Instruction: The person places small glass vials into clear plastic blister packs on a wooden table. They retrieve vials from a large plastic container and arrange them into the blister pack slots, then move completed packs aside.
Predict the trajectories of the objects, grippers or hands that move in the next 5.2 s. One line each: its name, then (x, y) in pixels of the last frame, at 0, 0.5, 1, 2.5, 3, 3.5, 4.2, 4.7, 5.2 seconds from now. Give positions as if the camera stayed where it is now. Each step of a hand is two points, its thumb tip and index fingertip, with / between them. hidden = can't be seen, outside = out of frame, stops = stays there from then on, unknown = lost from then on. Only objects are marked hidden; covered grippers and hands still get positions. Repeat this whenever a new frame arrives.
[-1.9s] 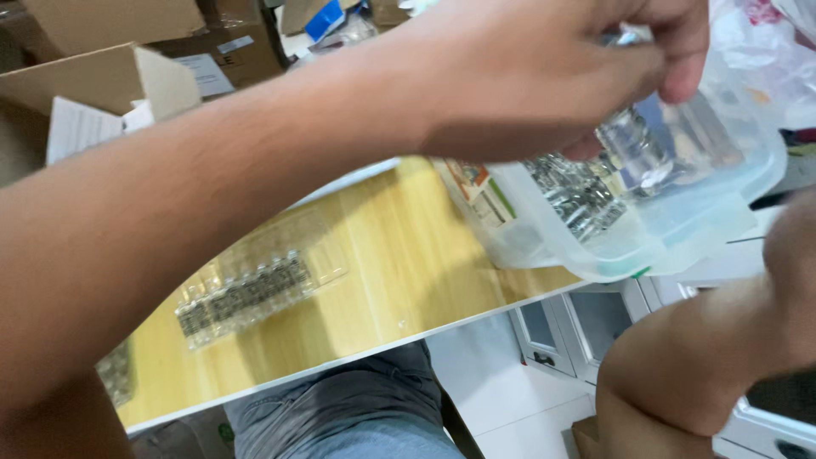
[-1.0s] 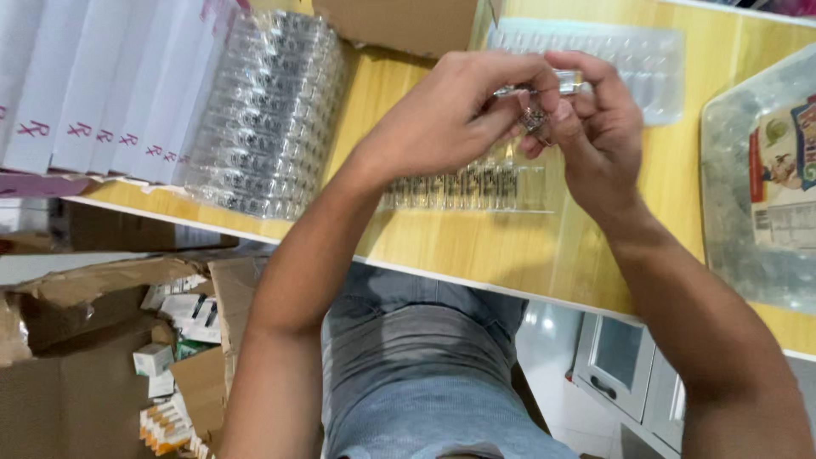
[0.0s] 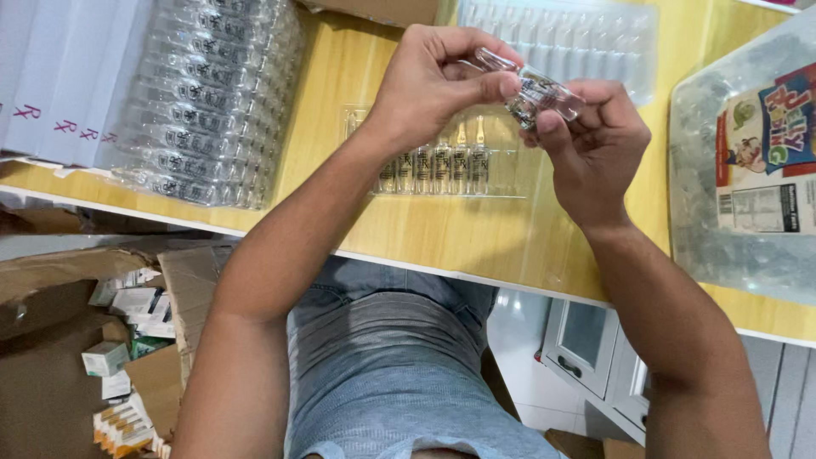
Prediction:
clear glass ampoule: (525, 102) (516, 88) (517, 90) (520, 102) (513, 103) (500, 99) (486, 114) (487, 131) (498, 162)
clear glass ampoule: (542, 87) (532, 71) (530, 73) (537, 80) (518, 71) (517, 85) (506, 94) (507, 111) (488, 107)
left hand: (516, 88)/(519, 63) (504, 72)/(505, 49) (508, 78)/(513, 53) (521, 97)/(526, 69) (518, 93)/(521, 70) (509, 66)/(519, 52) (504, 62)/(504, 74) (507, 80)/(500, 100) (500, 58)/(497, 66)
right hand: (546, 113)/(558, 97) (543, 105)/(565, 66) (553, 99)/(560, 67) (557, 112)/(560, 79) (539, 108)/(540, 74) (524, 119)/(532, 86) (505, 149)/(510, 107) (505, 168)/(503, 133) (495, 196)/(493, 177)

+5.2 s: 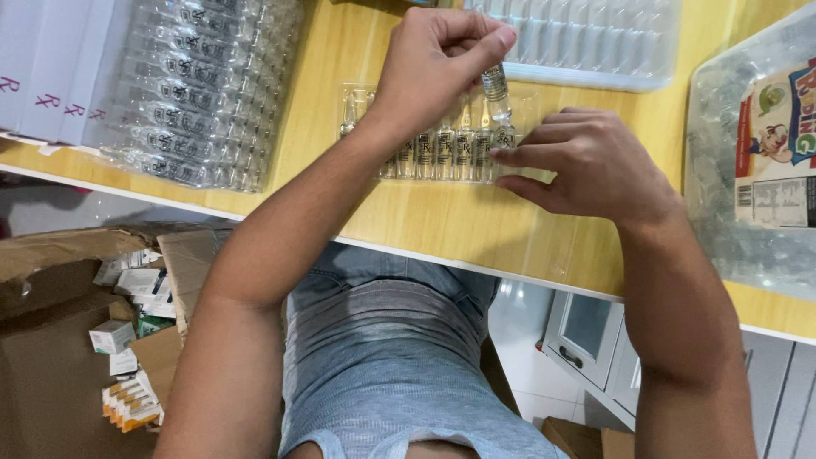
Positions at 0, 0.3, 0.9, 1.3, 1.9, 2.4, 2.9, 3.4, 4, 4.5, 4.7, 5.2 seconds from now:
clear glass ampoule: (495, 87) (494, 87) (497, 89) (499, 93) (516, 78) (516, 100) (527, 139) (523, 147) (526, 147) (360, 31) stops
left hand: (509, 34)/(505, 43) (508, 35)/(503, 46) (510, 40)/(504, 50) (514, 43)/(509, 52) (498, 29)/(508, 25) (507, 52)/(514, 40) (506, 121)/(508, 97) (507, 147)/(503, 123) (514, 146)/(508, 122) (448, 101)/(454, 83) (440, 163)/(447, 132) (430, 210)/(445, 164)
right hand: (500, 182)/(498, 161) (501, 180)/(505, 157) (513, 168)/(514, 156) (532, 105)/(545, 102) (524, 115)/(544, 88) (510, 147)/(517, 104) (524, 185)/(533, 162) (534, 185)/(536, 160) (539, 132)/(547, 122) (512, 149)/(554, 122) (508, 154)/(559, 119) (514, 138)/(560, 123)

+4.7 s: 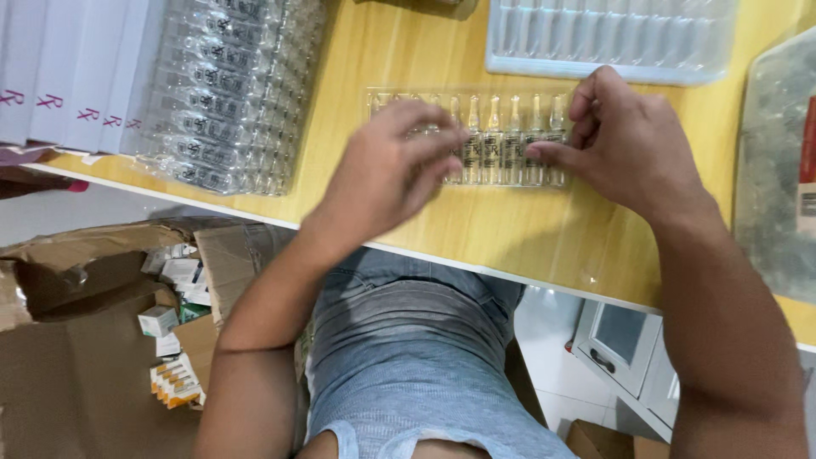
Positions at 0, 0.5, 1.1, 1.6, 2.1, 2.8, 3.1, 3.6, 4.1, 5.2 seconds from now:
clear blister tray with ampoules: (467, 138) (463, 136) (441, 150) (387, 152) (356, 124) (351, 115) stops
empty clear blister tray: (609, 28) (609, 28) (609, 28) (609, 28) (609, 28) (609, 28) (609, 28) (662, 5) (663, 4) outside
stack of empty blister trays: (609, 32) (609, 32) (609, 32) (609, 32) (609, 32) (609, 32) (609, 32) (660, 10) (661, 9) (637, 4)
left hand: (459, 166)/(467, 134) (448, 213)/(464, 166) (389, 218)/(428, 171) (389, 233)/(366, 176) (400, 197)/(339, 143) (484, 180)/(477, 114) (550, 125)/(547, 28) (624, 126)/(652, 31) (608, 47)/outside (578, 54)/outside
right hand: (530, 155)/(586, 118) (538, 138)/(587, 122) (546, 110)/(594, 121) (549, 115)/(593, 123) (546, 122)/(586, 123) (596, 83)/(595, 70) (604, 75)/(613, 69) (648, 57)/(651, 46) (663, 49)/(674, 37) unknown

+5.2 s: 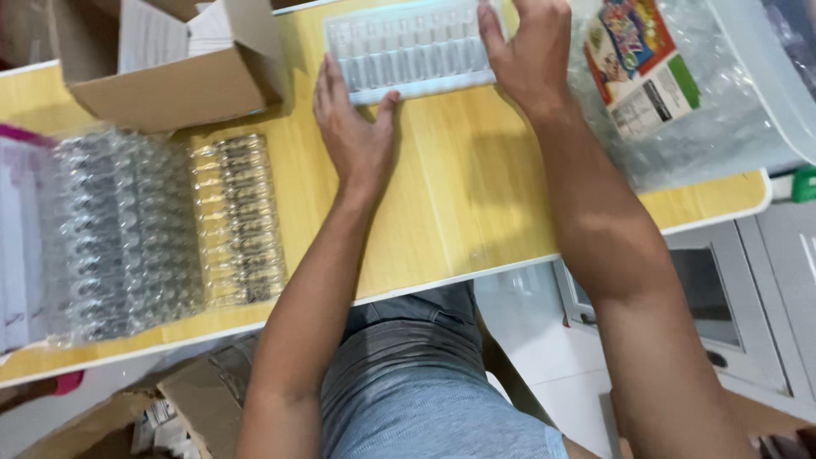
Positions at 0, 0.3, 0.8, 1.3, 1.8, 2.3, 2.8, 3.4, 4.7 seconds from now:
empty clear blister tray: (412, 47) (416, 50) (420, 57) (422, 63) (419, 61) (421, 62) (415, 60) (437, 25) (420, 144)
stack of empty blister trays: (412, 51) (414, 54) (418, 61) (418, 68) (414, 66) (415, 68) (402, 68) (403, 66) (403, 18)
left hand: (398, 98)/(324, 56) (400, 99)/(322, 55) (399, 100)/(315, 57) (408, 99)/(319, 57) (407, 100)/(318, 56) (403, 99)/(315, 56) (401, 99)/(301, 58) (413, 111)/(384, 79) (404, 175)/(393, 147)

